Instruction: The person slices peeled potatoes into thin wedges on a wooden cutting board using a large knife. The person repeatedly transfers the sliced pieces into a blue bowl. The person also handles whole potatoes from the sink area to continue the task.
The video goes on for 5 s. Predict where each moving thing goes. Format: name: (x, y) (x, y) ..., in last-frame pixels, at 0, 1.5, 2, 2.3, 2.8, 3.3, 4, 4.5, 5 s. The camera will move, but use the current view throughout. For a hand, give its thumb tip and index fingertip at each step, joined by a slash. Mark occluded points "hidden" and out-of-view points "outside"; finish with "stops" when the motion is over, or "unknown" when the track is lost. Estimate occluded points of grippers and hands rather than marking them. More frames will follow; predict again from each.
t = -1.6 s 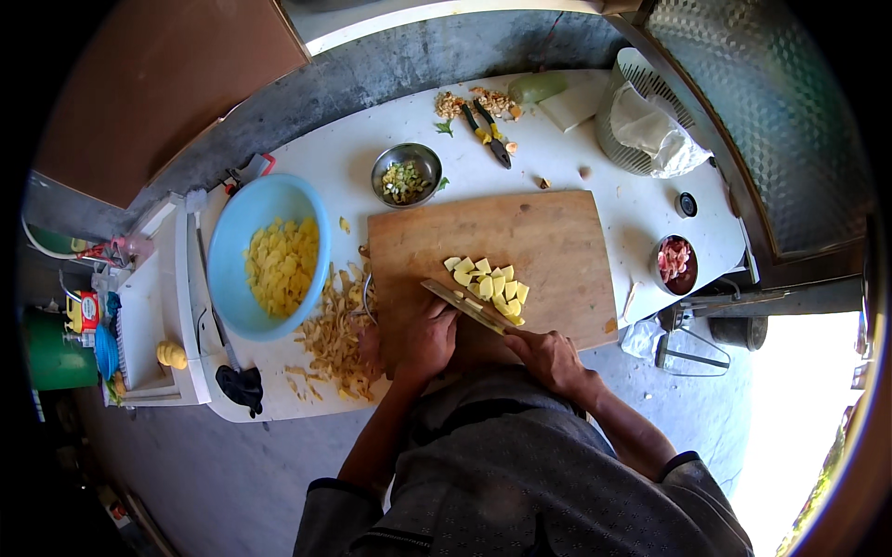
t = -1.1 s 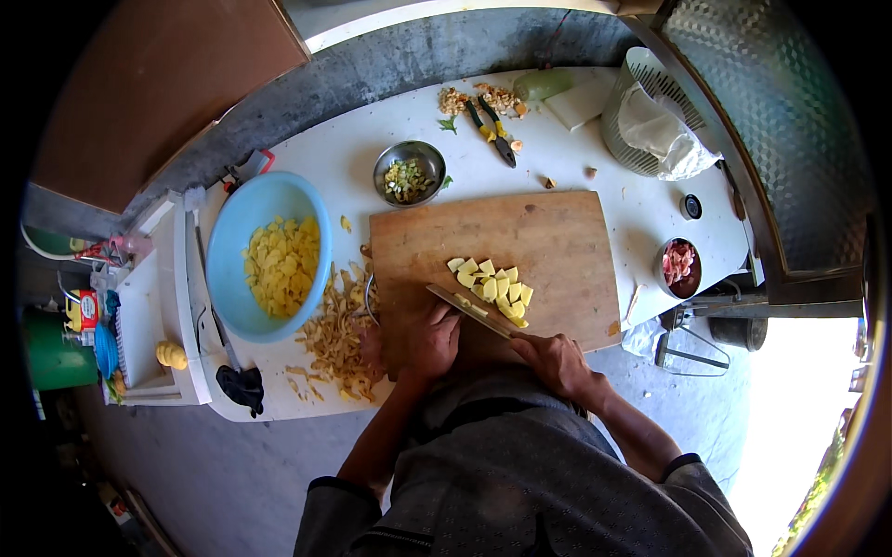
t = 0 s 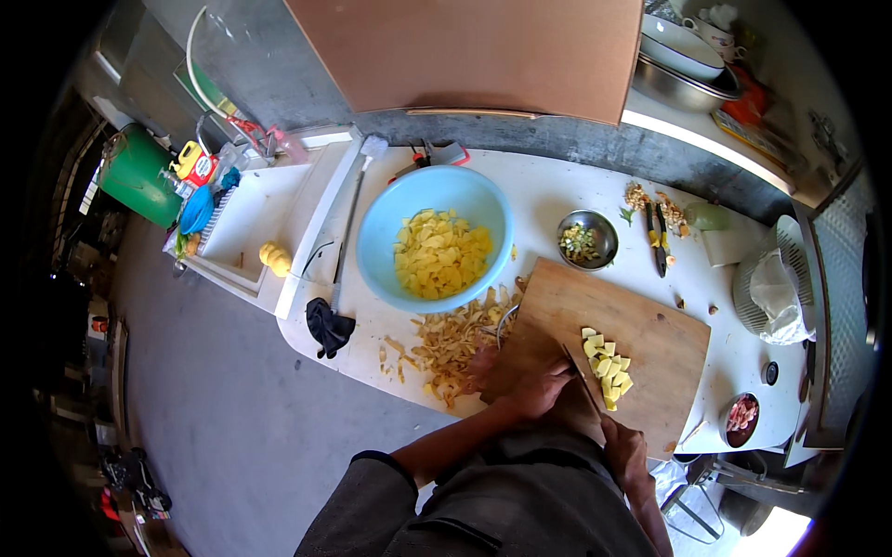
large cleaver: (585, 383) (574, 384) (571, 382) (572, 392) (570, 394) (569, 384) (565, 387) (560, 375) (554, 382)
left hand: (561, 389)/(576, 373) (551, 387)/(564, 377) (549, 387)/(560, 377) (550, 388)/(558, 382) (543, 391)/(557, 378) (547, 391)/(559, 379) (541, 389)/(551, 381) stops
right hand: (607, 423)/(604, 420) (600, 431)/(595, 432) (594, 422)/(589, 425) (594, 433)/(588, 434) (591, 430)/(588, 431) (591, 422)/(590, 438) (587, 429)/(585, 430) (580, 416)/(578, 422) (577, 420)/(576, 428)

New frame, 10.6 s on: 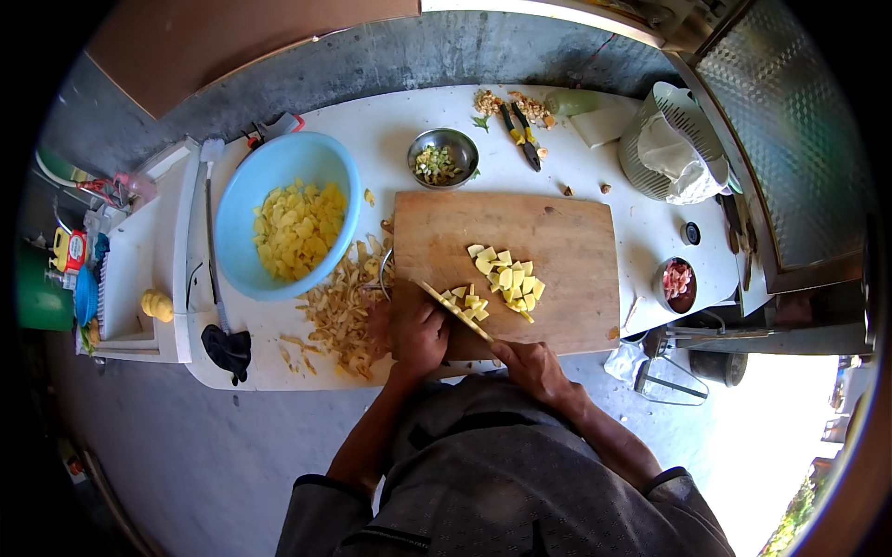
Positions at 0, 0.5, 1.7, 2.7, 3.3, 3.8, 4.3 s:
large cleaver: (459, 312) (501, 300) (320, 232) (557, 254) (544, 300) (502, 290) (484, 233)
pile of cut potato pieces: (510, 278) (510, 278) (510, 278) (510, 278) (494, 290) (491, 288) (489, 241)
left hand: (445, 320)/(446, 310) (423, 274)/(425, 257) (317, 224)/(322, 206) (453, 329)/(435, 259) (509, 308)/(488, 245) (516, 300)/(498, 256) (505, 254)/(485, 213)
right hand: (495, 346)/(499, 346) (534, 344)/(544, 336) (340, 258)/(344, 241) (567, 307)/(565, 324) (552, 343)/(549, 347) (512, 332)/(510, 340) (495, 302)/(496, 320)

